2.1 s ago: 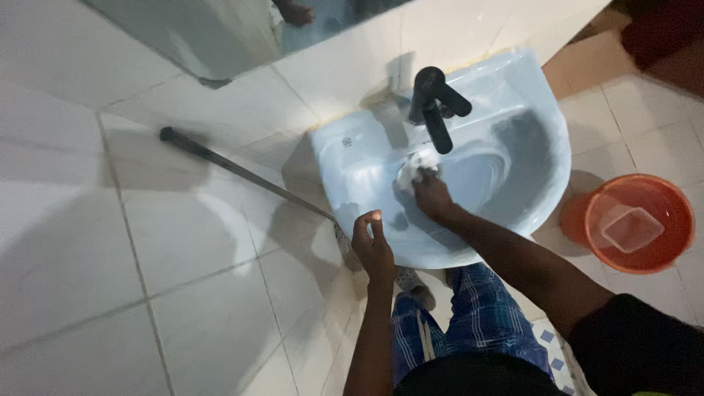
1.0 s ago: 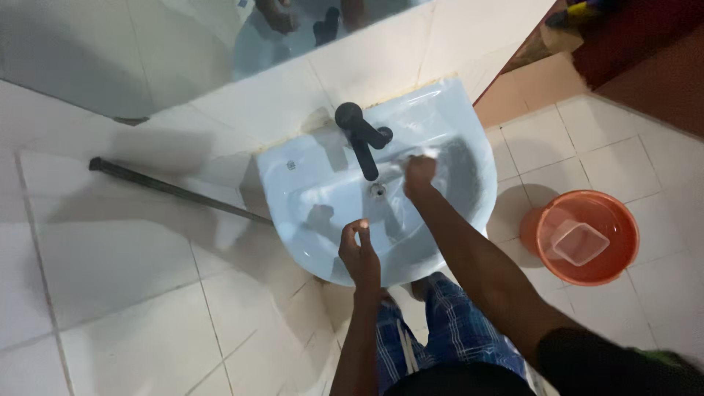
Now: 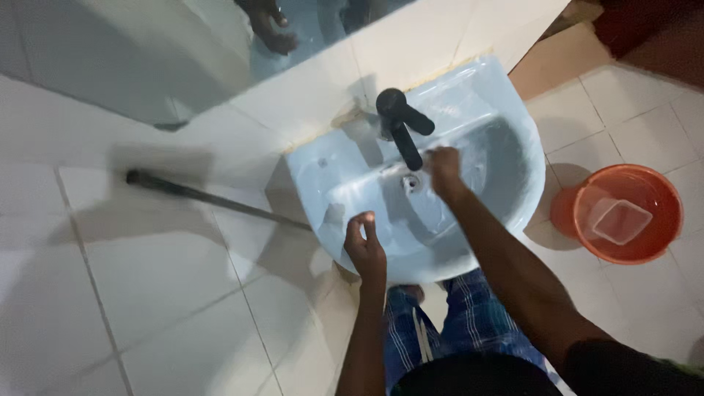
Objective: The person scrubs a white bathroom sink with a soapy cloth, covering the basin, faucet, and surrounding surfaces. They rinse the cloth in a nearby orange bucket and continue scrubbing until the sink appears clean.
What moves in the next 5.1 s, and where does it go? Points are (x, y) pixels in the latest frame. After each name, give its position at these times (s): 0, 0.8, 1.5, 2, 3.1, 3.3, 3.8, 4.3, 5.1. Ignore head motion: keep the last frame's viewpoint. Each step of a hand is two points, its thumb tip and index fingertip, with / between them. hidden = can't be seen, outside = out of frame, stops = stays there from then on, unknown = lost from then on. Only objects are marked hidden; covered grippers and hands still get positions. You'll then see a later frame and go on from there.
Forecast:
white soapy cloth: (436, 158) (392, 161) (375, 160) (448, 118) (404, 188) (449, 115) (424, 112) (423, 113) (416, 108)
left hand: (369, 217)/(372, 214) (368, 217)/(371, 216) (378, 212)/(378, 213) (412, 199)/(409, 198) (381, 211)/(384, 208) (391, 200)/(391, 203) (422, 184)/(422, 183) (448, 160)/(447, 161) (441, 163)/(442, 165)
right hand: (425, 161)/(428, 157) (392, 186)/(392, 178) (380, 174)/(364, 163) (436, 127)/(443, 108) (405, 158)/(407, 151) (440, 130)/(443, 114) (419, 141)/(411, 123) (430, 139)/(422, 130) (425, 135)/(419, 127)

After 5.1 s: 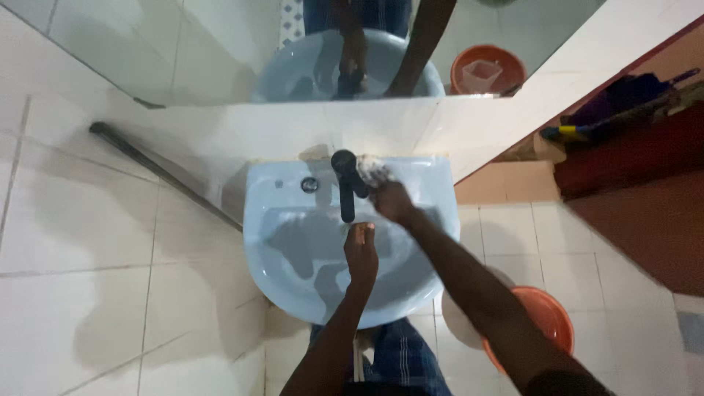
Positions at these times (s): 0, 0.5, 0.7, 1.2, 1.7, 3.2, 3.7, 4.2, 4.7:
white soapy cloth: (372, 171) (396, 169) (428, 179) (427, 170) (387, 179) (382, 190) (372, 202) (391, 180) (435, 186)
left hand: (369, 226)/(372, 228) (371, 227)/(373, 229) (378, 226)/(380, 228) (374, 227)/(375, 230) (360, 229)/(362, 234) (354, 234)/(357, 235) (356, 237)/(357, 239) (348, 241)/(350, 241) (371, 237)/(372, 239)
right hand: (371, 197)/(369, 187) (394, 186)/(390, 174) (420, 201)/(418, 187) (416, 192)/(417, 176) (380, 181)/(390, 168) (380, 204)/(372, 193) (370, 209)/(366, 200) (391, 199)/(383, 187) (427, 205)/(426, 185)

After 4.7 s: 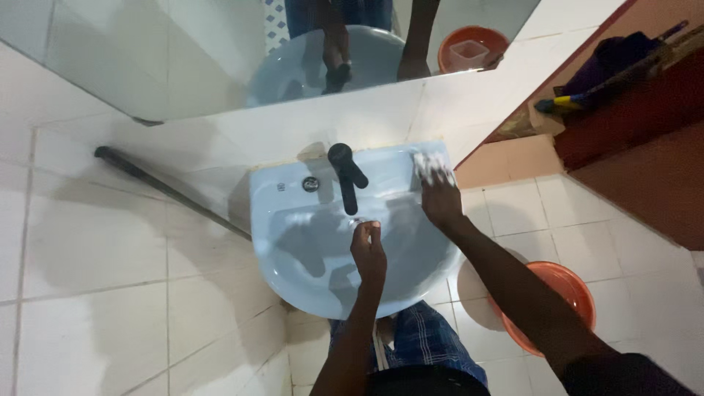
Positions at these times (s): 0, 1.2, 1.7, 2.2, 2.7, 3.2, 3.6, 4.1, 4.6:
white soapy cloth: (432, 168) (434, 155) (397, 159) (372, 172) (355, 169) (361, 163) (364, 166) (411, 163) (387, 181)
left hand: (376, 225)/(376, 227) (380, 230)/(381, 232) (364, 230)/(362, 228) (358, 237)/(361, 237) (365, 242)/(366, 245) (360, 242)/(363, 242) (362, 243)/(365, 247) (373, 238)/(375, 239) (371, 240)/(373, 245)
right hand: (426, 188)/(423, 168) (411, 171)/(425, 157) (383, 182)/(391, 166) (373, 193)/(369, 176) (362, 192)/(350, 177) (363, 203)/(354, 171) (360, 205)/(359, 174) (379, 189)/(402, 158) (382, 208)/(383, 180)

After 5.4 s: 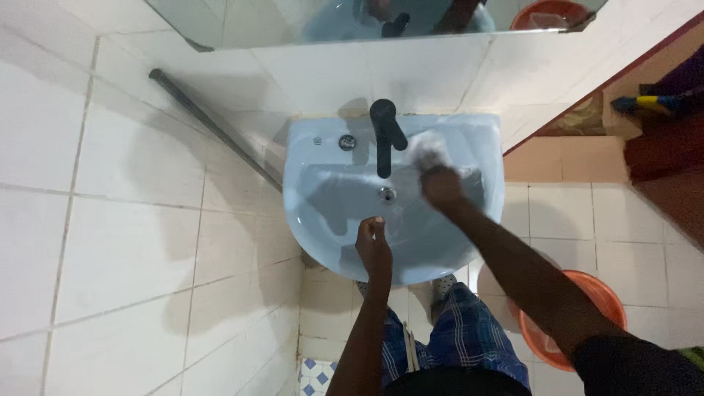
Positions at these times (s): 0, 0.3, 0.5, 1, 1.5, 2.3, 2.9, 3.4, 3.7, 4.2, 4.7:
white soapy cloth: (428, 152) (404, 164) (431, 151) (451, 178) (436, 180) (489, 207) (480, 206) (474, 167) (424, 153) (428, 148) (399, 238)
left hand: (379, 220)/(382, 223) (378, 221)/(382, 225) (377, 222)/(380, 225) (377, 220)/(380, 222) (366, 216)/(371, 220) (422, 216)/(421, 219) (437, 224)/(435, 225) (424, 228)/(425, 230) (417, 226)/(418, 230) (390, 223)/(392, 228) (383, 224)/(386, 226)
right hand: (420, 174)/(415, 158) (403, 188)/(397, 174) (425, 175)/(418, 156) (437, 174)/(439, 176) (436, 178)/(438, 178) (476, 237)/(482, 225) (469, 232)/(469, 202) (464, 189)/(461, 167) (418, 180)/(415, 159) (438, 170)/(420, 149) (403, 257)/(405, 254)

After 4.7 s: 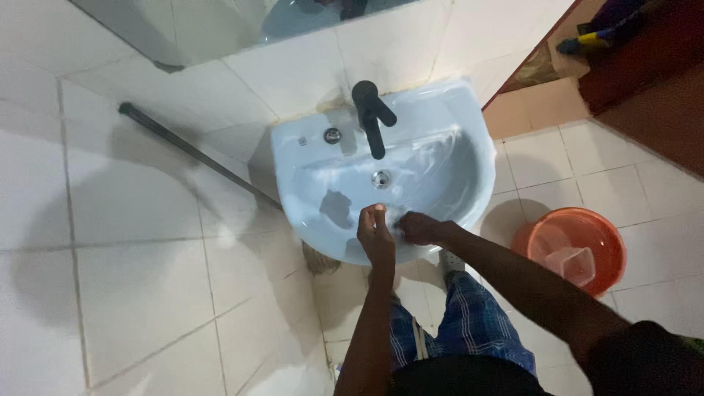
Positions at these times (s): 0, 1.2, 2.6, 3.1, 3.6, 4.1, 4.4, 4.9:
white soapy cloth: (397, 219) (457, 149) (332, 219) (334, 206) (355, 208) (416, 167) (379, 202) (355, 189)
left hand: (379, 208)/(383, 209) (343, 217)/(346, 218) (302, 224)/(312, 222) (326, 218)/(334, 217) (346, 214)/(354, 216) (339, 235)/(347, 235) (335, 233)/(343, 233) (340, 230)/(347, 231)
right hand: (406, 236)/(407, 233) (447, 148)/(453, 150) (338, 238)/(334, 229) (346, 229)/(347, 229) (370, 225)/(374, 221) (389, 193)/(399, 169) (384, 213)/(383, 222) (359, 214)/(352, 198)

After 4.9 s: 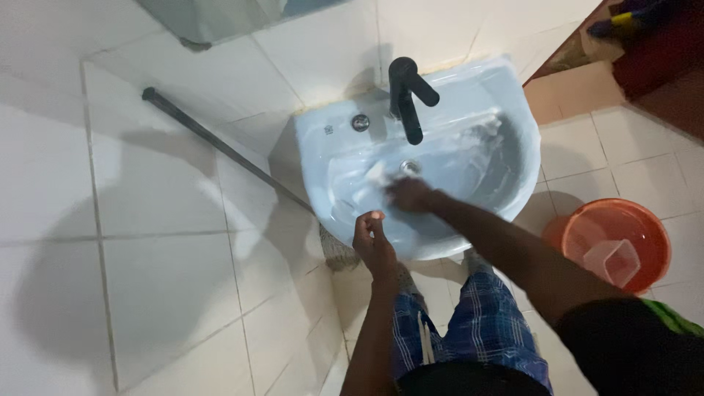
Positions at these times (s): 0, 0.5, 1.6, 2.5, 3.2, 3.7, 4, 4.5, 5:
white soapy cloth: (383, 178) (418, 208) (458, 162) (390, 208) (422, 163) (430, 144) (434, 136) (436, 164) (423, 212)
left hand: (375, 214)/(381, 216) (381, 208)/(386, 209) (346, 228)/(353, 227) (381, 209)/(388, 210) (382, 210)/(388, 210) (387, 213)/(393, 214) (388, 218)/(393, 218) (411, 219)/(416, 220) (417, 206)/(415, 202)
right hand: (386, 203)/(379, 188) (436, 219)/(439, 218) (447, 201)/(452, 174) (394, 222)/(393, 202) (414, 155)/(414, 160) (421, 156)/(425, 147) (424, 144)/(424, 134) (428, 175)/(438, 159) (415, 215)/(415, 203)

